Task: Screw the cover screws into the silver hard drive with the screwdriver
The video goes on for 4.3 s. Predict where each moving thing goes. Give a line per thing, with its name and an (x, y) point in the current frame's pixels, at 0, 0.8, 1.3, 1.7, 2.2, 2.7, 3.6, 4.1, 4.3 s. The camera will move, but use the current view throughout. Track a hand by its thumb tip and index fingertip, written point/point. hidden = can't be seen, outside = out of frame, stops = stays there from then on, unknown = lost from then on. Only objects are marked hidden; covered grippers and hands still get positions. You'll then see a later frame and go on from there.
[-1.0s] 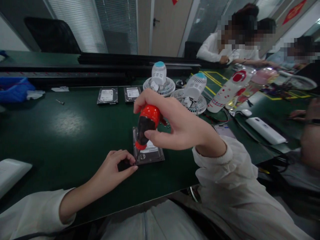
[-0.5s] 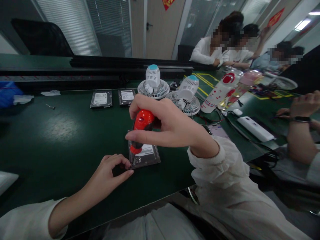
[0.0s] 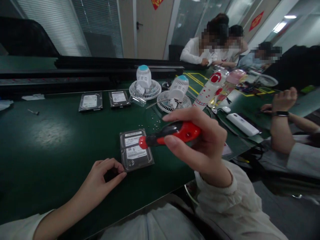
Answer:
red and black screwdriver: (159, 137) (170, 167) (166, 164) (165, 163) (166, 162) (166, 162) (171, 157) stops
left hand: (126, 172)/(122, 174) (125, 172)/(122, 174) (122, 170)/(120, 177) (125, 162)/(119, 169) (144, 121)/(142, 123) (147, 123)/(146, 124) (118, 149)/(113, 152) (116, 153)/(114, 156) (120, 153)/(118, 153)
right hand: (163, 141)/(166, 125) (169, 174)/(171, 167) (167, 173)/(167, 166) (166, 173)/(166, 165) (167, 172)/(167, 163) (166, 172)/(167, 162) (194, 128)/(197, 127) (196, 128)/(200, 127) (201, 127)/(204, 124)

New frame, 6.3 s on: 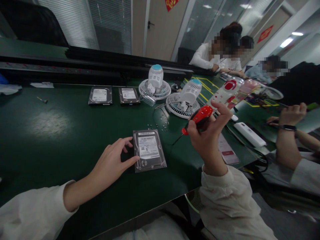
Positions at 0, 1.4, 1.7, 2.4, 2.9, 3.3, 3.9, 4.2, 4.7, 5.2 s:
red and black screwdriver: (193, 123) (145, 110) (144, 111) (143, 113) (146, 114) (149, 114) (149, 117) stops
left hand: (137, 155)/(134, 142) (136, 152)/(135, 150) (135, 152)/(135, 150) stops
right hand: (189, 120)/(205, 104) (140, 109)/(148, 86) (141, 109)/(147, 87) (140, 106)/(148, 90) (147, 103)/(141, 92) (151, 104)/(140, 93) (149, 105)/(135, 85) (152, 102)/(139, 87) (144, 106)/(143, 95) (150, 107)/(142, 97)

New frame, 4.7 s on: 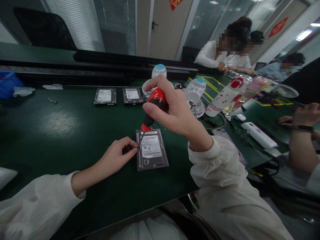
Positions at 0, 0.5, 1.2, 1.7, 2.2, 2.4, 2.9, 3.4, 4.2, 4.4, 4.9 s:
red and black screwdriver: (151, 116) (152, 116) (153, 116) (154, 117) (154, 117) (153, 116) (154, 117) (156, 117) stops
right hand: (145, 106)/(145, 95) (151, 106)/(143, 97) (154, 109)/(150, 99) (150, 104)/(151, 103) (154, 108)/(150, 97) (149, 106)/(152, 99) (153, 107)/(153, 99) (153, 102)/(157, 98) (155, 109)/(160, 96) (151, 107)/(159, 97) (157, 112)/(160, 96)

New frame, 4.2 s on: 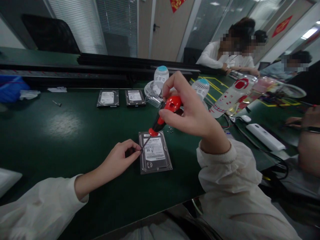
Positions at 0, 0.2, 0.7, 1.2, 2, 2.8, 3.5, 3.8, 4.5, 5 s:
right hand: (159, 112)/(164, 99) (156, 111)/(163, 100) (161, 115)/(165, 100) (158, 113)/(163, 100) (153, 114)/(162, 98) (156, 117)/(160, 102) (149, 112)/(152, 99) (151, 109)/(151, 97) (154, 111)/(148, 95) (153, 115)/(150, 98)

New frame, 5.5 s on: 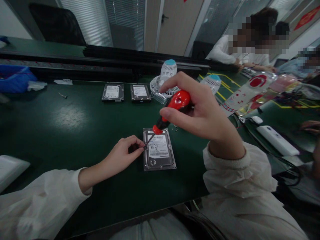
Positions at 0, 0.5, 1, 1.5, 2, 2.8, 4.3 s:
right hand: (160, 110)/(162, 96) (160, 113)/(165, 88) (159, 112)/(167, 98) (168, 112)/(165, 100) (159, 110)/(163, 101) (160, 114)/(161, 101) (165, 117)/(166, 104)

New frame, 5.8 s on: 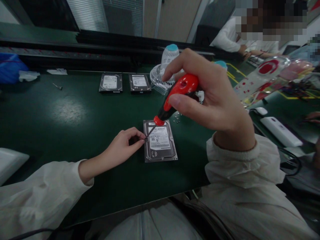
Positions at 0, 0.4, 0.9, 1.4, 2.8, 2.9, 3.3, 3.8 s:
right hand: (166, 101)/(168, 91) (167, 99)/(168, 86) (162, 97)/(167, 93) (167, 94)/(167, 90) (164, 98)/(170, 85) (164, 99)/(171, 84) (164, 97)/(172, 89) (170, 102)/(168, 88)

